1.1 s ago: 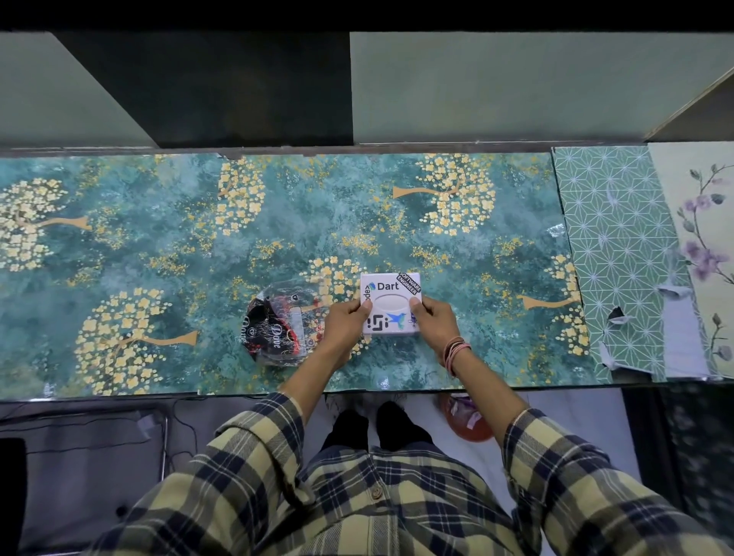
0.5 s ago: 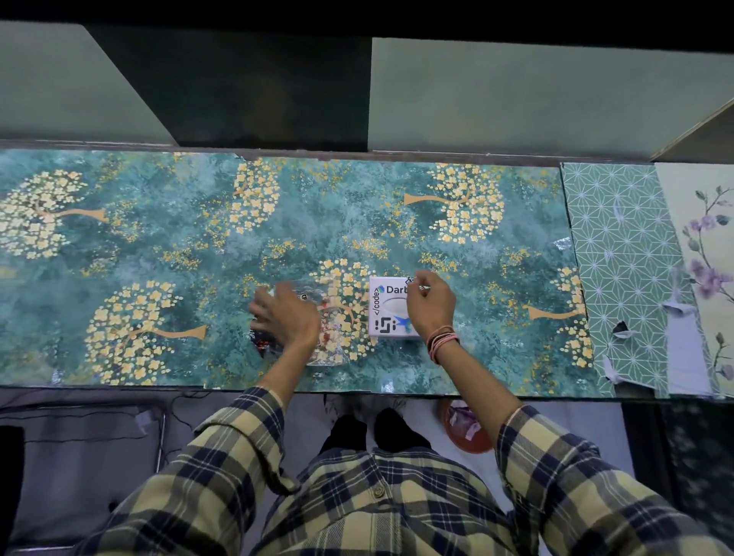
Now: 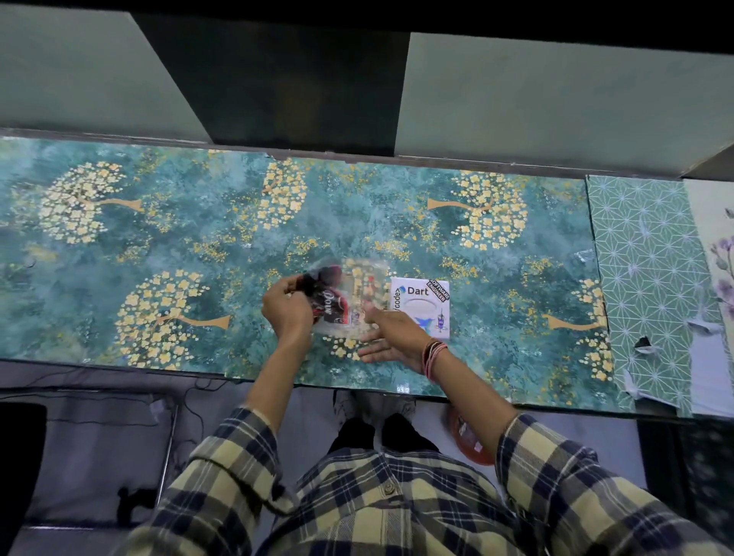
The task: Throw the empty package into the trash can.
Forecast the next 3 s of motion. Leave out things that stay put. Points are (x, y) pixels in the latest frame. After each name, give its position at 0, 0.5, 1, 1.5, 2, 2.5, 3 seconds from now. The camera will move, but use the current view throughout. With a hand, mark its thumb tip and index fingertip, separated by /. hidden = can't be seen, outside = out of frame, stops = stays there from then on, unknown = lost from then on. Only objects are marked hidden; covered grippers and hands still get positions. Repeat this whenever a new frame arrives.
clear plastic package with black and red print: (344, 298) (369, 296) (416, 321) (447, 371) (521, 458) (489, 462) (486, 433)
left hand: (295, 301)/(304, 281) (352, 314)/(356, 316) (384, 334)/(396, 303) (421, 377)/(440, 369) (499, 448)/(508, 436) (472, 459)/(482, 454) (470, 429)/(479, 425)
right hand: (362, 307)/(363, 324) (373, 286)/(364, 286) (411, 332)/(407, 320) (478, 371)/(459, 371) (524, 474)/(525, 453) (492, 477)/(493, 461) (481, 448)/(492, 439)

